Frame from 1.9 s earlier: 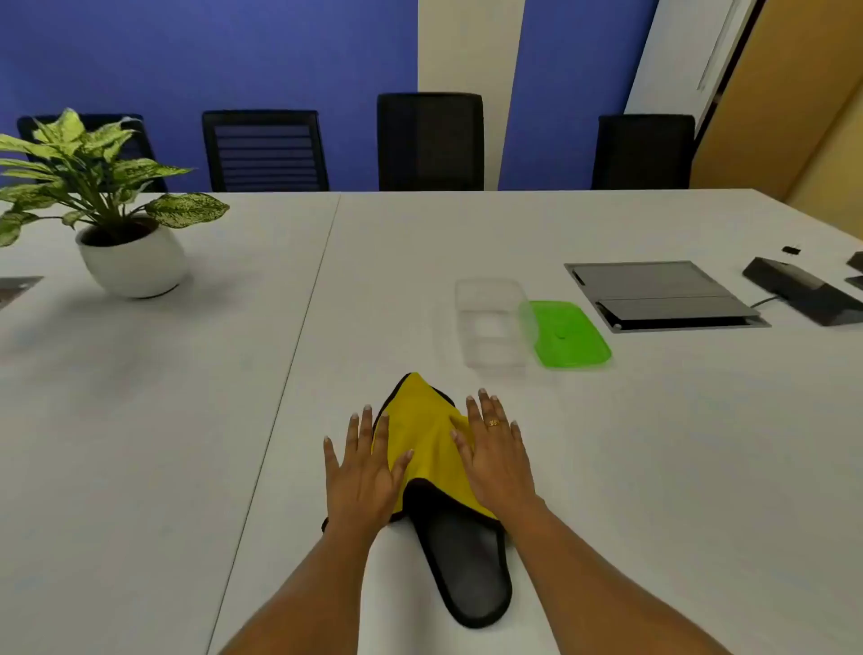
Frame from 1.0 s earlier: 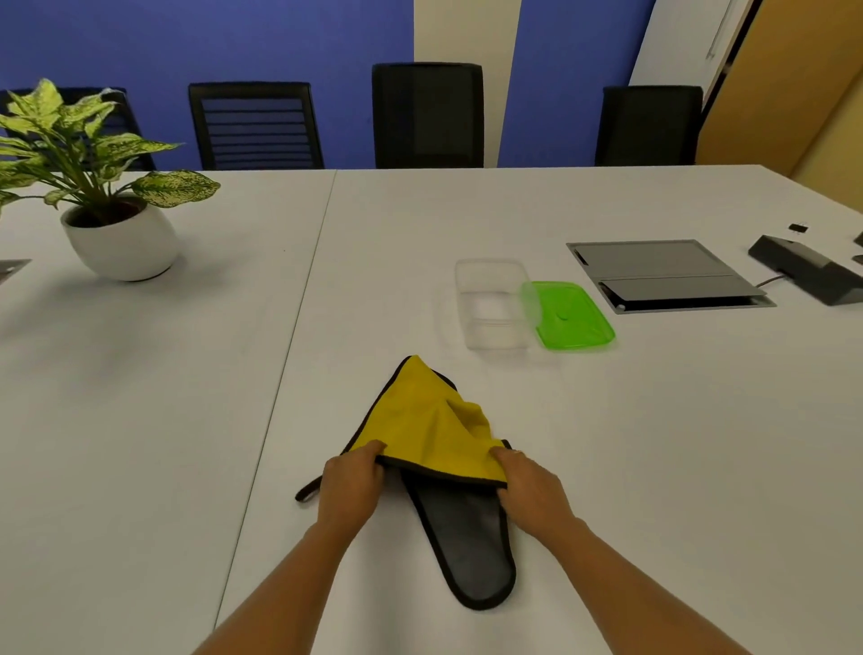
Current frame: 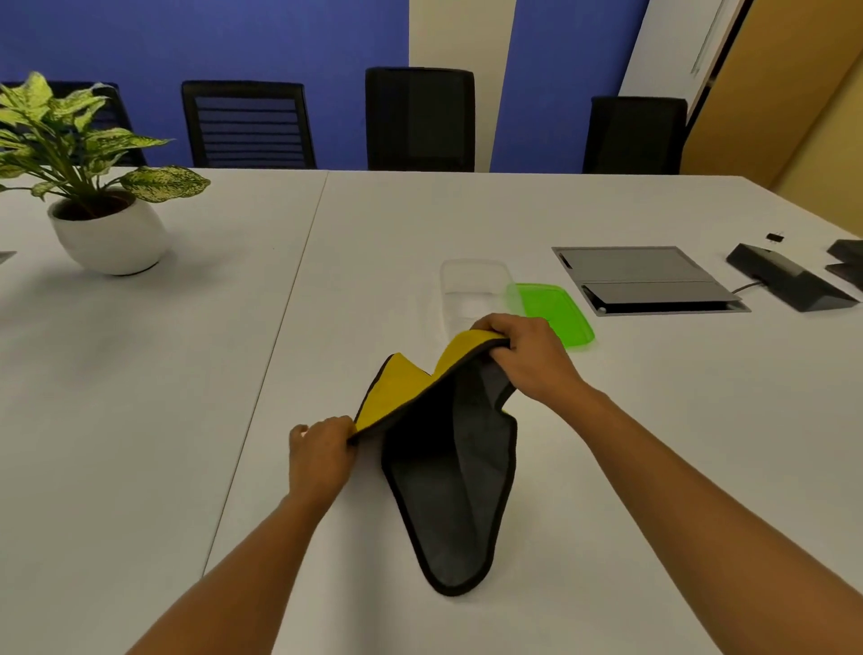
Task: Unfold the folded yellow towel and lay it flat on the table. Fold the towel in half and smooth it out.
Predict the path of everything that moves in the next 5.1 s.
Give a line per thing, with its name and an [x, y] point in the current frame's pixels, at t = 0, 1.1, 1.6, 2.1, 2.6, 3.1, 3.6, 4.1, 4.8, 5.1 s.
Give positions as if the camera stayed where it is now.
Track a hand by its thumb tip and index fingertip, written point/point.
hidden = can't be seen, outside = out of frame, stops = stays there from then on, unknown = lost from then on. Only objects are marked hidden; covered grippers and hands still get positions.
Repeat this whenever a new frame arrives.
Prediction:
yellow and gray towel with black trim: [442, 432] [417, 308] [425, 361] [426, 425] [427, 416] [426, 447] [428, 461] stops
left hand: [347, 431]/[353, 433] [264, 204]/[273, 192] [221, 264]/[243, 255] [311, 311]/[318, 303] [318, 329]/[328, 327] [309, 426]/[313, 419] [302, 505]/[309, 494] [301, 558]/[310, 539] [311, 576]/[312, 560] [357, 572]/[370, 543]
right hand: [498, 348]/[470, 330] [550, 235]/[548, 235] [593, 254]/[573, 273] [536, 310]/[540, 305] [533, 339]/[529, 334] [539, 450]/[533, 444] [565, 493]/[556, 485] [559, 528]/[553, 516] [546, 549]/[558, 549] [538, 563]/[535, 550]

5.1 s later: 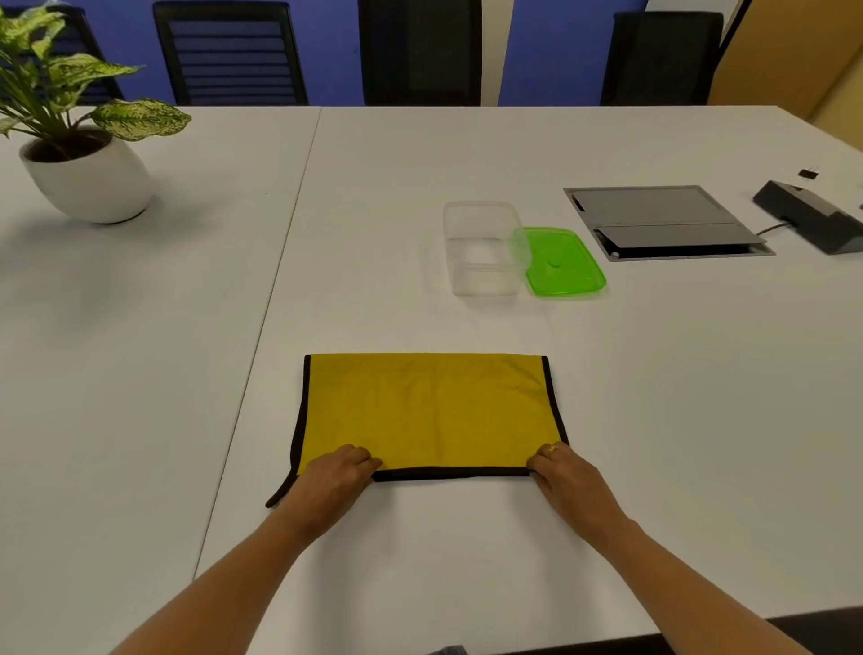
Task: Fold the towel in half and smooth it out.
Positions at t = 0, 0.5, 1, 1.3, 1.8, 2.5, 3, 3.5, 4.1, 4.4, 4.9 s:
left hand: [361, 514]/[372, 487] [420, 461]/[426, 462] [422, 462]/[426, 461] [425, 461]/[427, 460] [428, 460]/[428, 458] [424, 481]/[423, 453] [364, 453]/[345, 406] [411, 392]/[406, 357] [416, 386]/[409, 353] [374, 376]/[354, 346] [339, 377]/[308, 353]
right hand: [540, 506]/[538, 494] [540, 471]/[532, 469] [552, 464]/[550, 463] [565, 426]/[556, 448] [556, 445]/[562, 444] [556, 458]/[577, 450] [536, 434]/[550, 412] [421, 383]/[423, 352] [420, 382]/[424, 352] [448, 375]/[459, 347] [497, 376]/[516, 349]

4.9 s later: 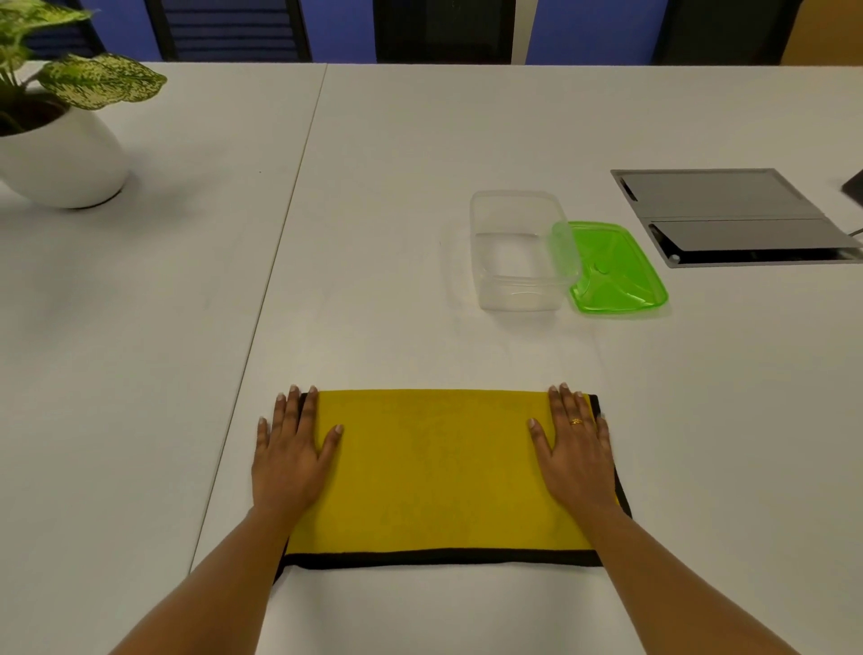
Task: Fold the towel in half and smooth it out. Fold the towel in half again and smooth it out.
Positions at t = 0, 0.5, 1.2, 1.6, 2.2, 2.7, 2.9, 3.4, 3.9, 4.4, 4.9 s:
yellow and gray towel with black trim: [452, 475] [454, 474] [453, 474] [432, 479] [378, 474] [367, 471] [369, 472] [419, 462] [443, 460] stops
left hand: [339, 428]/[303, 386] [339, 427]/[305, 387] [458, 492]/[449, 436] [472, 405]/[476, 421] [335, 426]/[333, 410] [303, 440]/[289, 426] [310, 442]/[288, 415] [353, 440]/[350, 440] [393, 424]/[386, 374] [412, 424]/[392, 378] [405, 423]/[388, 380]
right hand: [534, 422]/[557, 386] [571, 419]/[598, 394] [583, 455]/[596, 450] [522, 424]/[522, 411] [416, 484]/[411, 461] [376, 542]/[375, 487] [373, 535]/[375, 483] [442, 486]/[436, 454] [464, 450]/[461, 432] [436, 423]/[445, 377] [411, 421]/[412, 380]

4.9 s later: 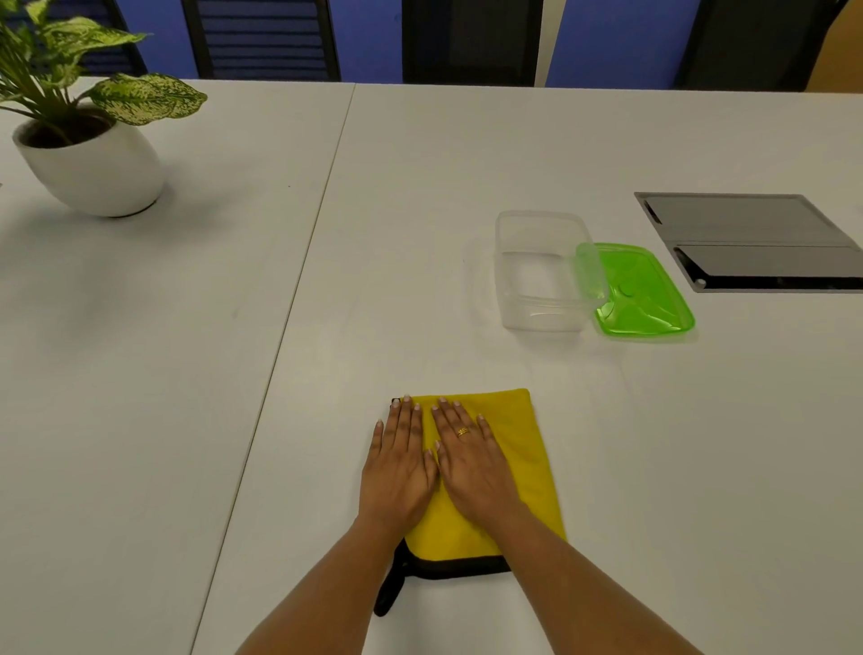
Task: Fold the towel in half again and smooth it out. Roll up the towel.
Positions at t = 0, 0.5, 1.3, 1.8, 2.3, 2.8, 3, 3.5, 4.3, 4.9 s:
yellow and gray towel with black trim: [472, 482] [475, 482] [472, 482] [470, 482] [469, 467] [459, 447] [459, 447] [455, 447] [463, 451] [462, 467]
left hand: [428, 441]/[412, 397] [429, 440]/[411, 396] [433, 442]/[410, 398] [405, 404]/[403, 389] [380, 419]/[377, 406] [390, 495]/[368, 491] [406, 450]/[373, 458] [409, 403]/[405, 396] [393, 389]/[395, 394] [401, 428]/[382, 435]
right hand: [434, 440]/[436, 397] [505, 429]/[527, 392] [486, 481]/[507, 431] [468, 495]/[469, 483] [460, 602]/[447, 568] [546, 473]/[525, 467] [525, 429]/[543, 412] [511, 415]/[530, 407] [554, 410]/[545, 417] [519, 473]/[526, 455]

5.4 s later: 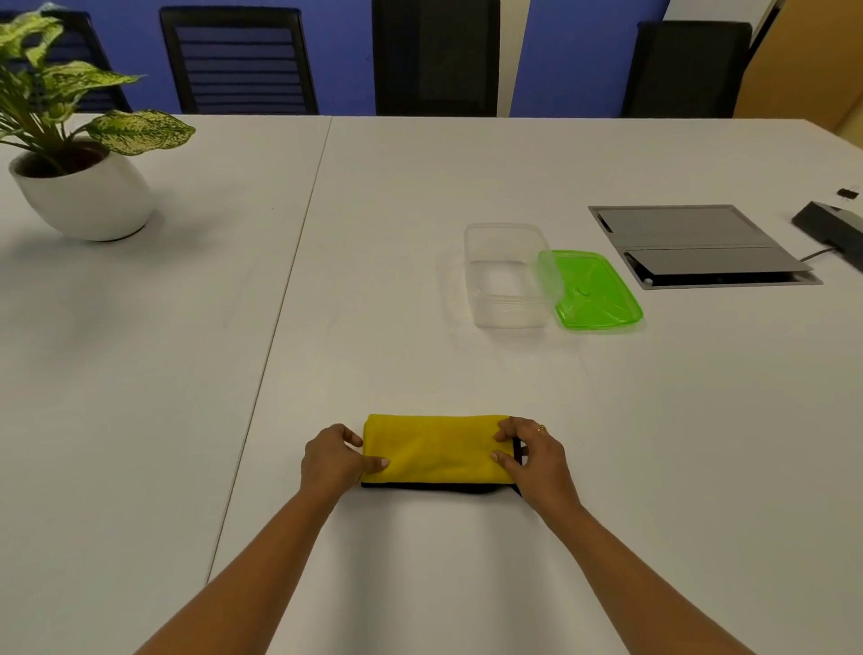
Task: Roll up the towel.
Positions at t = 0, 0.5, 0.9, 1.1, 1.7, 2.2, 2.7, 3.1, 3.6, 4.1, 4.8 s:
left hand: [392, 464]/[359, 448] [389, 464]/[360, 450] [388, 461]/[359, 446] [385, 457]/[359, 425] [450, 451]/[427, 400] [378, 446]/[360, 406] [379, 435]/[354, 404] [454, 455]/[447, 412] [445, 458]/[438, 427] [451, 454]/[430, 451] [418, 469]/[410, 398]
right hand: [494, 455]/[495, 440] [446, 464]/[451, 426] [416, 454]/[431, 405] [416, 454]/[431, 407] [429, 455]/[429, 404] [437, 455]/[460, 416] [474, 443]/[491, 405] [475, 444]/[490, 406] [452, 462]/[453, 433] [461, 460]/[472, 415] [480, 462]/[479, 414]

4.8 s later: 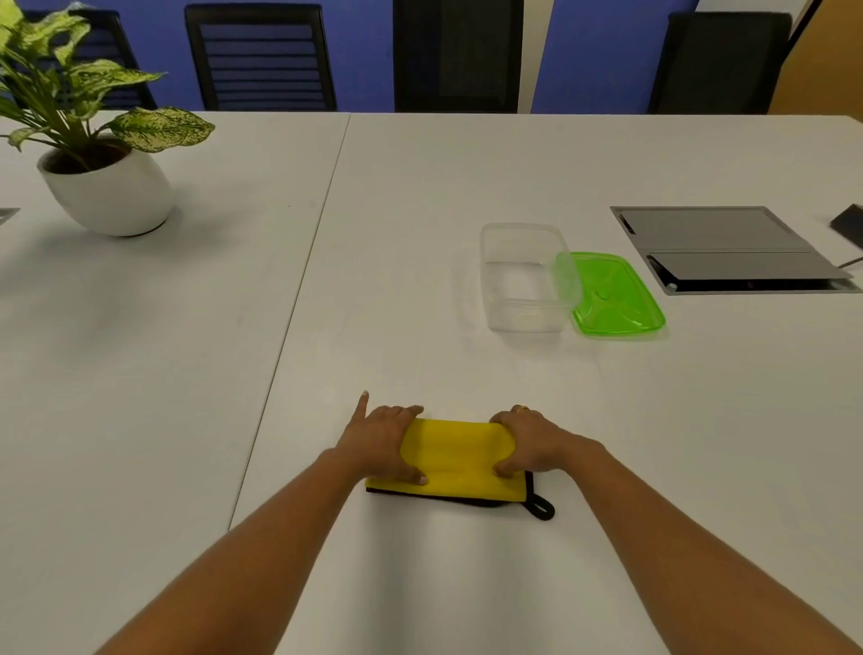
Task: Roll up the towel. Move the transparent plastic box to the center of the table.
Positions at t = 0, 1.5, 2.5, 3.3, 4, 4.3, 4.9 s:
yellow and gray towel with black trim: [450, 461] [356, 439] stops
transparent plastic box: [529, 277] [529, 277] [527, 276] [539, 388] [520, 414] stops
left hand: [425, 475]/[420, 402] [380, 454]/[365, 404] [421, 399]/[407, 377] [427, 374]/[414, 360] [446, 372]/[435, 348] [473, 374]/[454, 343] [477, 381]/[460, 345]
right hand: [490, 471]/[490, 420] [412, 467]/[393, 429] [491, 329]/[501, 302] [600, 423]/[600, 417] [608, 435]/[591, 392] [628, 386]/[614, 375] [589, 349]/[591, 325]

